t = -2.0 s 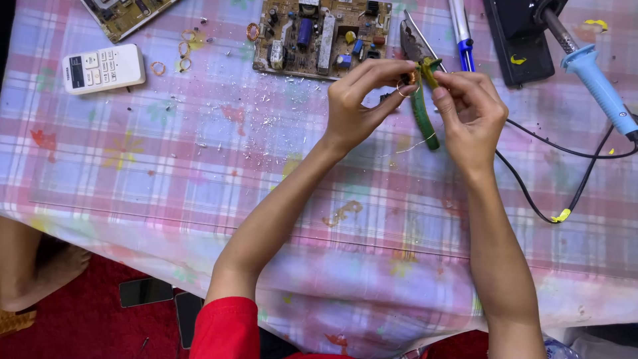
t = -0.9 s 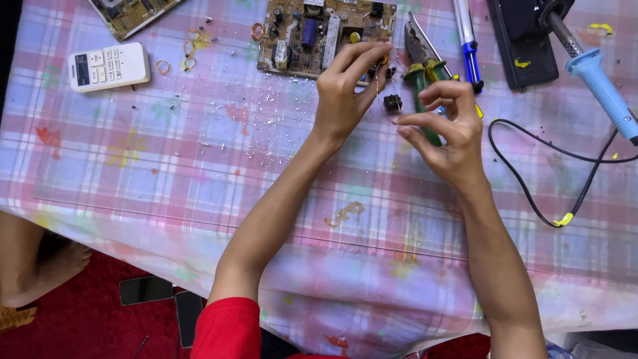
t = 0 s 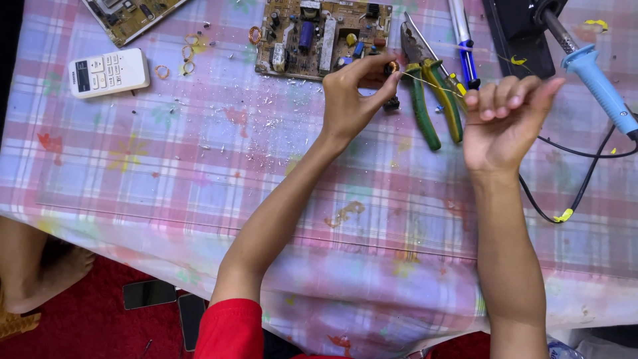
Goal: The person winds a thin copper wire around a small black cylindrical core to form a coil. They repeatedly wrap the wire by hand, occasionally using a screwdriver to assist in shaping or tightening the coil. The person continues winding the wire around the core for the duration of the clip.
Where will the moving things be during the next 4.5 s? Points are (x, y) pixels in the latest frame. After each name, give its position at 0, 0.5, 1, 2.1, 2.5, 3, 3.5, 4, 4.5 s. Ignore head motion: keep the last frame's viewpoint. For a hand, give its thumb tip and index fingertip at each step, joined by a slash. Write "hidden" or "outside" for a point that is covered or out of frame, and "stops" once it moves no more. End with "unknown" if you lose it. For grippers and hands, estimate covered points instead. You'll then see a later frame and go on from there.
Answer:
small black core with copper winding: (392, 68) (388, 67) (413, 79) (422, 90) (425, 97) (424, 102) (429, 107) (420, 91) (414, 97)
thin copper wire: (449, 91) (462, 103) (446, 73) (413, 164) (435, 173) (417, 122) (423, 122) (429, 127) (435, 114)
left hand: (400, 76)/(396, 59) (386, 62)/(390, 53) (413, 81)/(420, 68) (422, 94)/(427, 80) (427, 100)/(432, 87) (429, 111)/(431, 95) (432, 111)/(437, 97) (422, 94)/(427, 80) (410, 90)/(418, 84)
right hand: (558, 84)/(512, 108) (557, 71)/(508, 113) (450, 91)/(448, 77) (450, 90)/(450, 83) (437, 93)/(439, 88) (433, 101)/(442, 94) (436, 94)/(437, 95) (437, 92)/(432, 85) (403, 113)/(416, 108)

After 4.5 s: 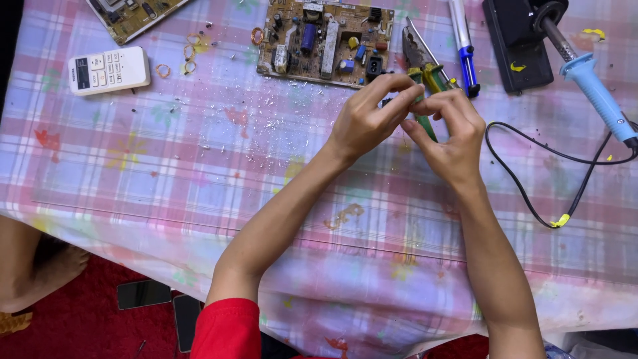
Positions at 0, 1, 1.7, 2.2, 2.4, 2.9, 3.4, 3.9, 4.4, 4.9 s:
small black core with copper winding: (415, 101) (382, 60) (399, 67) (414, 81) (415, 85) (405, 82) (406, 68) (397, 64) (391, 62) (400, 74)
thin copper wire: (435, 117) (447, 90) (456, 85) (481, 69) (473, 57) (485, 71) (441, 88) (422, 92) (385, 133) (417, 102)
left hand: (411, 94)/(419, 88) (388, 68)/(384, 55) (404, 76)/(402, 60) (412, 89)/(417, 73) (415, 93)/(416, 76) (409, 90)/(412, 74) (406, 77)/(412, 60) (400, 74)/(404, 58) (387, 68)/(395, 55) (414, 86)/(416, 70)
right hand: (403, 116)/(416, 111) (568, 92)/(522, 113) (535, 95)/(539, 69) (445, 104)/(448, 86) (428, 102)/(451, 64) (426, 94)/(439, 83) (432, 98)/(434, 82) (418, 105)/(420, 94) (393, 134)/(408, 118) (423, 106)/(427, 120)

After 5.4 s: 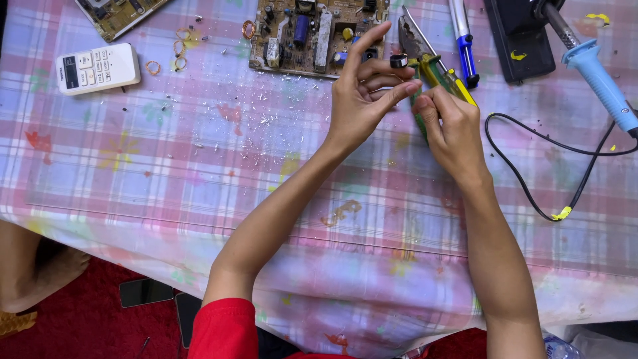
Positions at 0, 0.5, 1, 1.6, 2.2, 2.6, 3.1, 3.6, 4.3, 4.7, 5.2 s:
small black core with copper winding: (399, 61) (392, 59) (368, 47) (358, 42) (349, 36) (343, 35) (335, 31) (343, 31) (365, 21) (355, 34) (351, 51)
thin copper wire: (413, 94) (407, 93) (407, 80) (413, 80) (413, 78) (409, 77) (406, 70) (412, 74) (404, 81) (408, 88) (438, 65)
left hand: (418, 89)/(383, 26) (407, 83)/(388, 41) (381, 57)/(351, 24) (372, 50)/(339, 21) (363, 47)/(329, 22) (355, 45)/(323, 23) (348, 40)/(315, 22) (359, 45)/(326, 21) (372, 55)/(373, 35) (376, 56)/(357, 32) (375, 52)/(359, 37)
right hand: (422, 98)/(421, 110) (421, 97)/(410, 108) (429, 99)/(421, 96) (431, 90)/(434, 90) (430, 91)/(432, 89) (429, 92)/(426, 85) (443, 86)/(432, 77) (448, 81)/(436, 77) (430, 95)/(420, 88) (428, 96)/(419, 95) (452, 75)/(449, 77)

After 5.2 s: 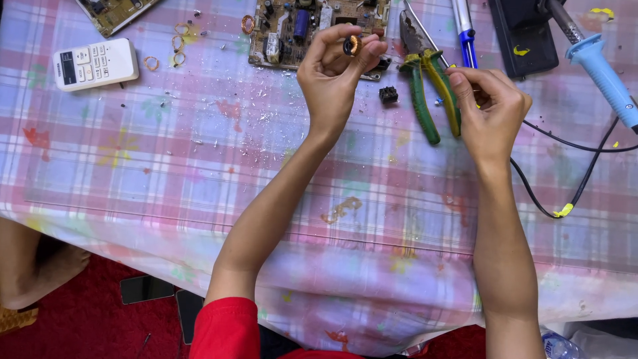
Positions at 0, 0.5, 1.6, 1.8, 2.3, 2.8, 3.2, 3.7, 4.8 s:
small black core with copper winding: (352, 46) (368, 49) (342, 35) (368, 56) (410, 82) (411, 88) (419, 84) stops
thin copper wire: (440, 60) (461, 62) (458, 101) (478, 49) (437, 84) (423, 92) (435, 81) (413, 148) (414, 103)
left hand: (376, 47)/(359, 31) (389, 52)/(389, 40) (362, 38)/(353, 19) (389, 55)/(392, 33) (422, 94)/(426, 69) (421, 96)/(428, 76) (423, 97)/(425, 74) (416, 90)/(421, 75) (417, 86)/(422, 74)
right hand: (454, 71)/(450, 72) (495, 57)/(479, 73) (484, 84)/(469, 65) (497, 70)/(483, 64) (438, 81)/(435, 80) (428, 88)/(423, 87) (436, 87)/(447, 72) (424, 88)/(423, 88) (417, 107)/(418, 106)

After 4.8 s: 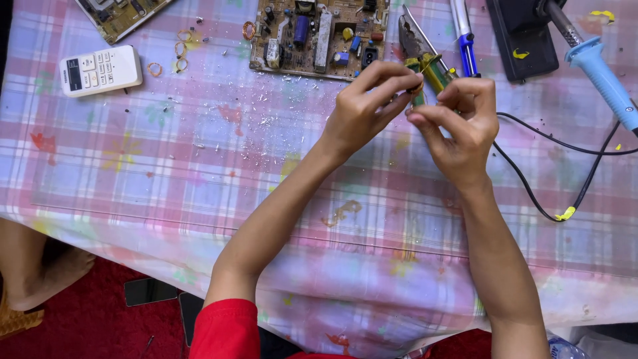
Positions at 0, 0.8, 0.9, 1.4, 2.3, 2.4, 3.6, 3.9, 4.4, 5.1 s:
small black core with copper winding: (415, 88) (394, 70) (392, 69) (383, 63) hidden hidden (414, 86) (403, 71) (399, 65) hidden
thin copper wire: (412, 108) (393, 116) (390, 116) (374, 120) (345, 127) (366, 114) (387, 161) (392, 165) (374, 149) hidden
left hand: (414, 91)/(419, 79) (393, 74)/(397, 62) (406, 86)/(411, 81) (390, 65)/(387, 55) (386, 68)/(398, 57) (393, 71)/(398, 56) (420, 96)/(418, 78) (411, 84)/(406, 60) (408, 77)/(403, 55) (408, 88)/(422, 80)
right hand: (414, 112)/(415, 111) (400, 125)/(412, 132) (416, 113)/(411, 135) (491, 85)/(475, 91) (386, 147)/(378, 128) (402, 117)/(401, 88) (421, 94)/(425, 88) (424, 90)/(423, 82) (414, 97)/(417, 84) (412, 96)/(415, 100)

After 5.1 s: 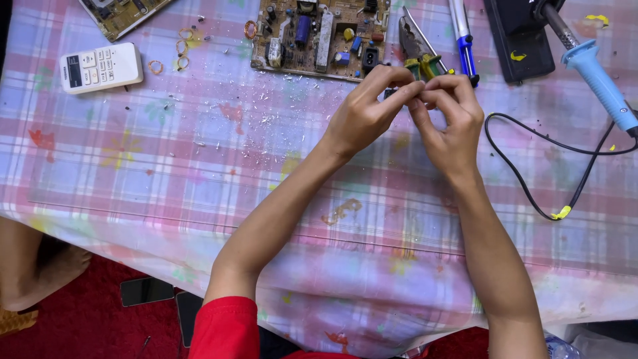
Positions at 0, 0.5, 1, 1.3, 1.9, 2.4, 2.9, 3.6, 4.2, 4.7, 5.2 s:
small black core with copper winding: hidden hidden (394, 69) hidden hidden hidden (372, 47) (366, 45) (361, 43) (414, 83) (408, 79)
thin copper wire: hidden hidden (398, 103) (402, 106) (409, 111) (415, 115) (400, 100) (349, 38) (382, 64) (406, 83) (419, 84)
left hand: (408, 88)/(423, 80) (419, 95)/(423, 89) (392, 64)/(401, 59) (418, 95)/(426, 99) (410, 91)/(415, 87) (409, 94)/(418, 85) (369, 51)/(369, 41) (383, 60)/(384, 51) (366, 49)/(364, 34) (410, 85)/(413, 74) (411, 86)/(413, 67)
right hand: (412, 95)/(415, 100) (406, 100)/(416, 113) (399, 110)/(410, 120) (409, 102)/(419, 112) (407, 104)/(412, 112) (399, 121)/(404, 116) (392, 119)/(402, 118) (450, 82)/(440, 74) (535, 66)/(532, 50) (419, 92)/(422, 79) (423, 90)/(421, 87)

